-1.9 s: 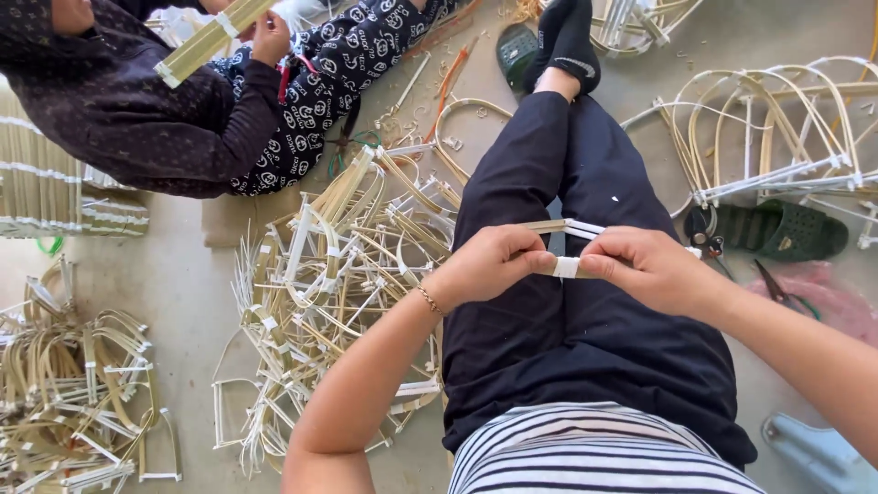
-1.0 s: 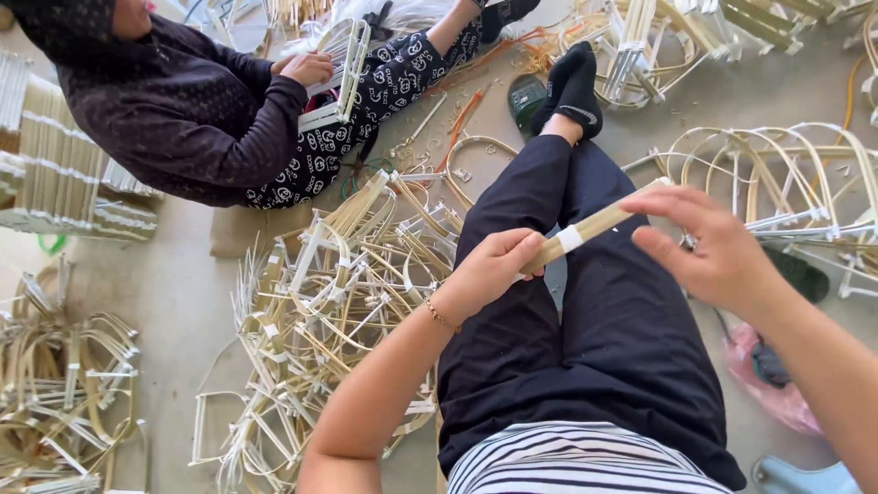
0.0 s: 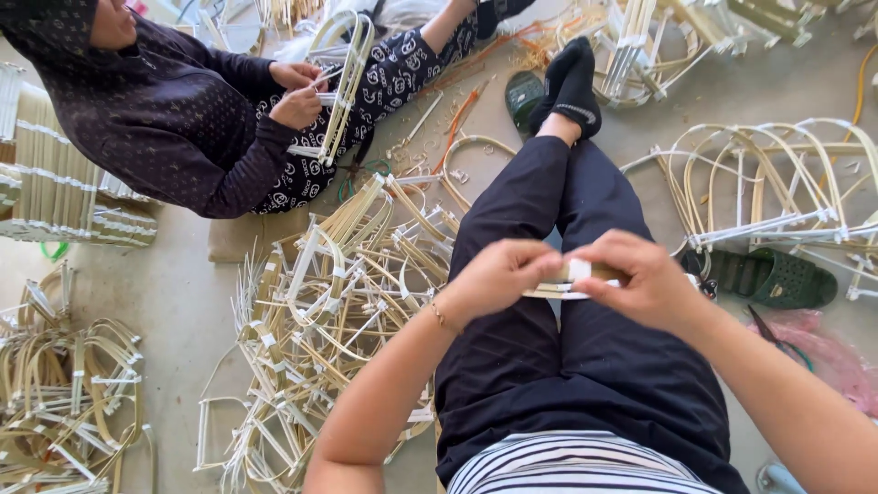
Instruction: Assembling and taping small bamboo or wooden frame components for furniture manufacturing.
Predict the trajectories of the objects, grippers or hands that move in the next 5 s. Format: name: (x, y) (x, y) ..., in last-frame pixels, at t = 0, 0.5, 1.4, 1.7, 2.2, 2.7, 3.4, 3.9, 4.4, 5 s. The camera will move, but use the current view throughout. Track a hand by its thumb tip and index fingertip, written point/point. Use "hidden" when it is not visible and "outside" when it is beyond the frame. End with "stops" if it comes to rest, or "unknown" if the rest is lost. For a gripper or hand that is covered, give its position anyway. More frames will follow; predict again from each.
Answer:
arched bamboo frame with white taped crossbar: (576, 277) (617, 237) (613, 175) (577, 240) (526, 335) (516, 326) (568, 347) (557, 346) (533, 349) (538, 303)
red-handled pruning shears: (704, 281) (704, 281) (704, 281) (704, 281) (704, 281) (706, 304) (649, 177) (642, 212) (627, 233) (657, 191)
left hand: (554, 265)/(555, 273) (536, 232)/(541, 216) (500, 228)/(489, 176) (524, 257)/(539, 219) (523, 240)/(533, 244) (563, 253)/(573, 255) (562, 268)/(577, 261) (557, 276)/(569, 273) (534, 267)/(548, 256) (509, 218)/(567, 219)
right hand: (582, 286)/(577, 260) (734, 188)/(691, 176) (718, 208)/(679, 197) (664, 238)/(627, 236) (662, 336)/(713, 333) (692, 367)/(707, 368) (640, 363)/(628, 286) (627, 362)/(623, 290) (616, 324)/(617, 301) (611, 274)/(601, 253)

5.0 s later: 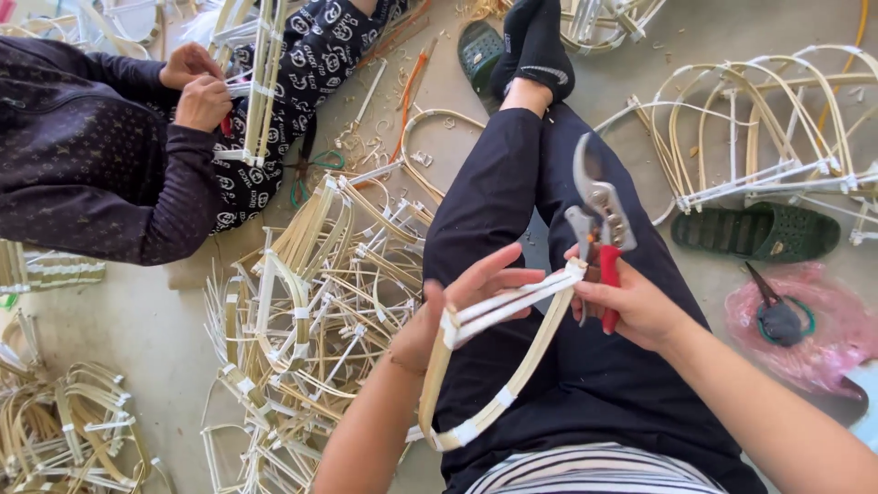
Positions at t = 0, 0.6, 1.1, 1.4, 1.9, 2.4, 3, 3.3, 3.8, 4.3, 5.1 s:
arched bamboo frame with white taped crossbar: (497, 350) (491, 396) (521, 426) (514, 433) (554, 434) (557, 414) (454, 353) (428, 346) (520, 289) (652, 241) (522, 254)
red-handled pruning shears: (604, 236) (616, 323) (632, 324) (663, 302) (611, 379) (612, 352) (654, 259) (722, 296) (681, 220) stops
left hand: (432, 285)/(511, 249) (525, 304)/(539, 305) (515, 316)/(537, 309) (517, 324)/(537, 297) (537, 324)/(554, 317) (546, 317)/(561, 313) (491, 280)/(510, 263) (441, 281)/(455, 255) (460, 217)/(466, 203) (536, 349)/(526, 287) (458, 309)/(467, 276)
right hand: (579, 284)/(566, 254) (661, 342)/(651, 284) (701, 336)/(674, 267) (682, 356)/(672, 308) (655, 425)/(614, 326) (636, 386)/(616, 315) (651, 305)/(643, 277) (703, 316)/(704, 313) (659, 282)/(658, 250) (639, 270)/(616, 261) (618, 386)/(615, 328)

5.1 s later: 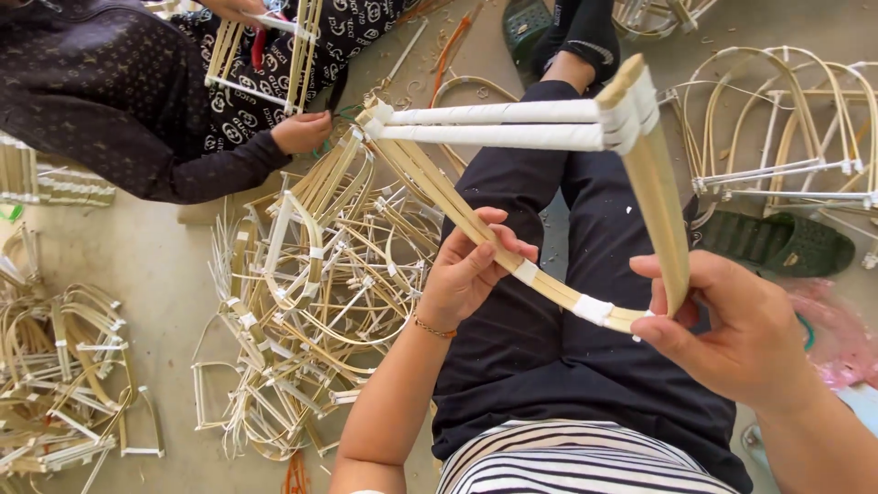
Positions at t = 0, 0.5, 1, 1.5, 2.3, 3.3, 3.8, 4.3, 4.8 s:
arched bamboo frame with white taped crossbar: (556, 206) (565, 191) (548, 258) (561, 266) (322, 259) (344, 233) stops
arched bamboo frame with white taped crossbar: (752, 123) (752, 123) (752, 123) (752, 123) (752, 123) (759, 104) outside (606, 203) (571, 256)
left hand: (487, 243)/(501, 215) (493, 249)/(510, 220) (482, 225)/(490, 192) (392, 191)/(443, 167) (269, 296)/(258, 293) (509, 211)/(488, 180) (514, 195)/(506, 177) (522, 197)/(536, 186) (502, 191)/(505, 181)
right hand: (641, 320)/(648, 264) (653, 305)/(643, 247) (634, 382)/(639, 341) (658, 339)/(636, 292) (628, 271)/(631, 236) (786, 162)/(796, 144) outside (700, 285)/(739, 259) (629, 314)/(623, 270)

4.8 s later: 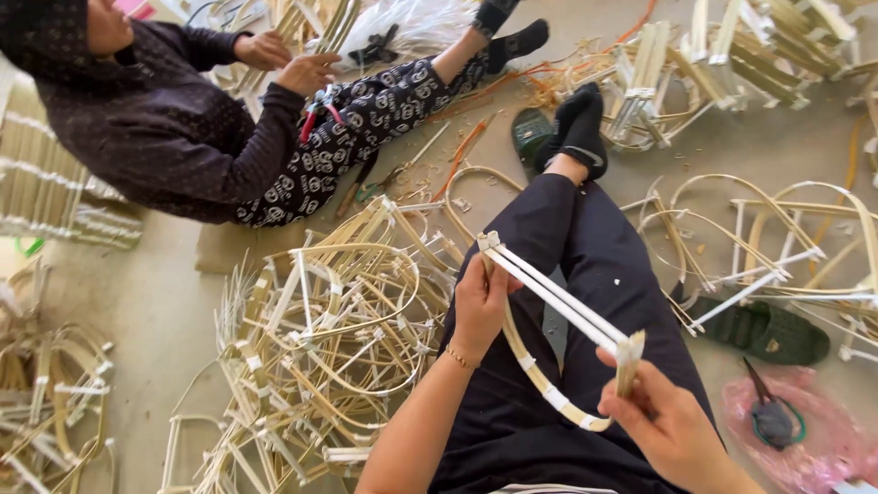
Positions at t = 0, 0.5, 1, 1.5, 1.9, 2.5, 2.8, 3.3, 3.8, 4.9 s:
red-handled pruning shears: (678, 302) (678, 302) (678, 302) (716, 355) (704, 332) (680, 356) (667, 324) (647, 325) (667, 286) (673, 314)
arched bamboo frame with white taped crossbar: (562, 336) (560, 328) (567, 333) (608, 323) (585, 361) (577, 407) (581, 412) (557, 415) (548, 335) (599, 405)
left hand: (504, 269)/(507, 260) (499, 266)/(496, 240) (553, 310)/(557, 308) (577, 314)/(588, 298) (578, 319)/(595, 312) (587, 345)/(604, 332) (591, 351)/(601, 352) (577, 347)/(589, 349) (501, 264)/(501, 243) (578, 340)/(567, 357)
right hand: (615, 400)/(610, 356) (579, 443)/(577, 417) (678, 385)/(696, 383) (730, 417)/(730, 416) (699, 429)/(709, 380) (682, 471)/(663, 411) (670, 456)/(641, 368) (637, 421)/(624, 366) (624, 375)/(615, 337) (643, 422)/(629, 381)

